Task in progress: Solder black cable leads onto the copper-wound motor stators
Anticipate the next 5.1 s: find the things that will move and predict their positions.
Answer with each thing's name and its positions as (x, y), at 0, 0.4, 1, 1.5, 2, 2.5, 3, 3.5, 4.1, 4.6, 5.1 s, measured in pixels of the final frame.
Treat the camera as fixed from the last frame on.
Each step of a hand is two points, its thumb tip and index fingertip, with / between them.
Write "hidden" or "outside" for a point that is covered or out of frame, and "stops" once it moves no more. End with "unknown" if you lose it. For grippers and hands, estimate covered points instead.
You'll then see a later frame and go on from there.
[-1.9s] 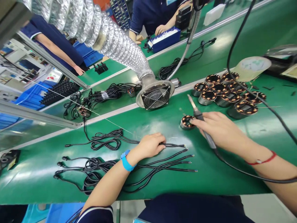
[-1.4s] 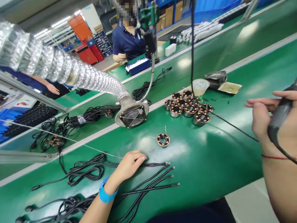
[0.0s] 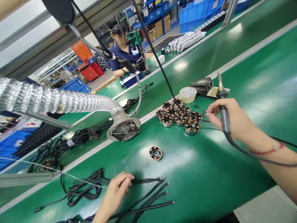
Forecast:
soldering iron: (224, 111) (161, 173) (161, 149) (162, 151) (229, 137) (208, 143) (216, 104) (223, 103) (223, 106) stops
copper-wound motor stator: (167, 121) (167, 121) (167, 121) (167, 121) (167, 121) (167, 121) (168, 124) (167, 126) (167, 128) stops
copper-wound motor stator: (181, 120) (181, 120) (181, 120) (181, 120) (181, 120) (181, 120) (181, 120) (182, 120) (180, 127) stops
small black sleeve tube: hidden hidden (139, 157) (145, 155) (163, 144) (185, 140) hidden hidden hidden hidden hidden
left hand: (132, 175)/(136, 180) (156, 175)/(153, 183) (139, 157)/(138, 160) (144, 156)/(146, 157) (160, 145)/(164, 149) (182, 139)/(184, 145) (169, 129)/(168, 130) (174, 122)/(175, 122) (179, 129)/(180, 131) (165, 118)/(166, 117) (166, 121)/(168, 123)
right hand: (206, 115)/(207, 109) (159, 173)/(151, 178) (151, 157)/(155, 148) (154, 156)/(152, 146) (193, 127)/(198, 116) (192, 137)/(190, 132) (206, 103)/(205, 99) (210, 103)/(211, 97) (209, 107)/(209, 99) (209, 107)/(210, 98) (208, 109)/(209, 101)

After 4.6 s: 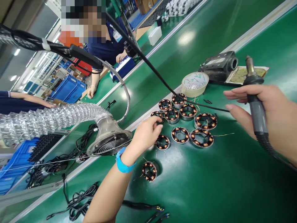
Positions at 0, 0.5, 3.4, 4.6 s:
soldering iron: (257, 108) (257, 111) (258, 130) (149, 180)
left hand: (160, 125)/(162, 123) (161, 131)/(164, 132) (95, 221)/(108, 207) (135, 183)/(138, 188)
right hand: (228, 109)/(229, 93) (226, 112)/(227, 97) (219, 123)/(224, 114) (144, 186)/(139, 178)

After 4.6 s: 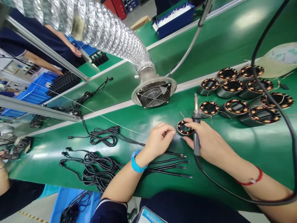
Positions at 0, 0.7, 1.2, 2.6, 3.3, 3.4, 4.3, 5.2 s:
soldering iron: (196, 130) (198, 130) (197, 131) (188, 135) (189, 135) (189, 135) (206, 136) (193, 140)
copper-wound motor stator: (185, 128) (185, 128) (185, 128) (177, 133) (177, 133) (177, 133) (178, 129) (178, 129)
thin silver solder wire: (95, 113) (95, 113) (95, 113) (95, 113) (95, 113) (95, 113) (95, 113) (84, 123)
left hand: (174, 131)/(175, 135) (177, 134)/(181, 136) (185, 135)/(180, 140) (168, 126)/(167, 129) (169, 132)/(168, 130) (167, 134)/(167, 135) (168, 146)/(169, 149) (166, 132)/(163, 136)
right hand: (185, 134)/(183, 127) (188, 133)/(184, 127) (189, 135)/(181, 127) (178, 139)/(173, 127) (176, 138)/(174, 126) (177, 138)/(174, 125) (189, 139)/(187, 122) (172, 139)/(177, 125)

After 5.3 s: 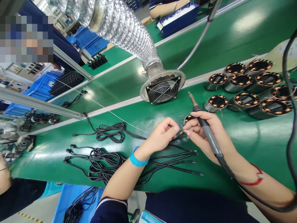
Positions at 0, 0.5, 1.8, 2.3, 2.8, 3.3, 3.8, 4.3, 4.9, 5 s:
soldering iron: (207, 129) (214, 129) (213, 143) (215, 142) (217, 137) (200, 124) (202, 124) (196, 121) (219, 150) (219, 150)
coiled black cable: (111, 133) (112, 132) (117, 128) (117, 128) (115, 130) (113, 132) (113, 131) (115, 131) stops
thin silver solder wire: (102, 107) (105, 109) (112, 107) (113, 107) (110, 105) (107, 104) (108, 101) (111, 106) (112, 107) (113, 107)
left hand: (182, 126)/(176, 130) (183, 125)/(180, 127) (177, 116)/(177, 118) (177, 116)/(177, 119) (176, 115)/(177, 117) (178, 117)/(176, 119) (176, 120)/(177, 122) stops
right hand: (184, 130)/(190, 116) (193, 124)/(195, 112) (195, 134)/(197, 133) (196, 133)/(199, 132) (198, 128)/(198, 115) (187, 119)/(184, 106) (187, 119)/(187, 106) (186, 119)/(183, 106) (200, 140)/(198, 139) (200, 140)/(199, 138)

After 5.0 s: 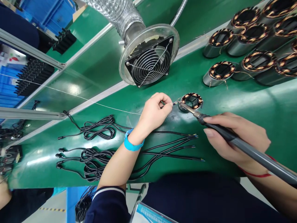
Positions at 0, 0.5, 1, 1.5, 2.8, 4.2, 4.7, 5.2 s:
soldering iron: (231, 136) (229, 137) (232, 130) (210, 113) (203, 110) (207, 110) (206, 109) (242, 137)
thin silver solder wire: (88, 100) (90, 101) (89, 101) (84, 99) (85, 99) (87, 101) (89, 101) (94, 104)
left hand: (169, 104)/(169, 106) (169, 104)/(169, 106) (170, 104)/(170, 105) (170, 105)/(171, 106) (170, 106)/(172, 108) (175, 110)/(175, 111) (172, 108)/(173, 109) (174, 109)/(173, 109)
right hand: (202, 125)/(201, 124) (202, 126)/(202, 124) (203, 120)/(200, 110) (189, 106)/(183, 88) (186, 106)/(177, 94) (189, 105)/(179, 93) (187, 103)/(179, 90) (214, 128)/(210, 127)

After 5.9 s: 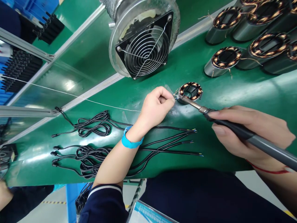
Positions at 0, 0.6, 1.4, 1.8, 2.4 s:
soldering iron: (241, 131) (239, 104) (210, 95) (198, 100) (201, 101)
coiled black cable: (94, 125) (93, 125) (91, 126) (86, 130) (82, 134)
thin silver solder wire: (86, 99) (84, 99) (46, 96) stops
left hand: (171, 101)/(171, 102) (172, 102)/(172, 102) (174, 102)/(172, 91) (171, 95)/(166, 99) (181, 102)/(180, 109)
right hand: (209, 121)/(206, 120) (200, 95)/(188, 80) (191, 92)/(183, 74) (182, 99)/(175, 84) (185, 94)/(178, 83)

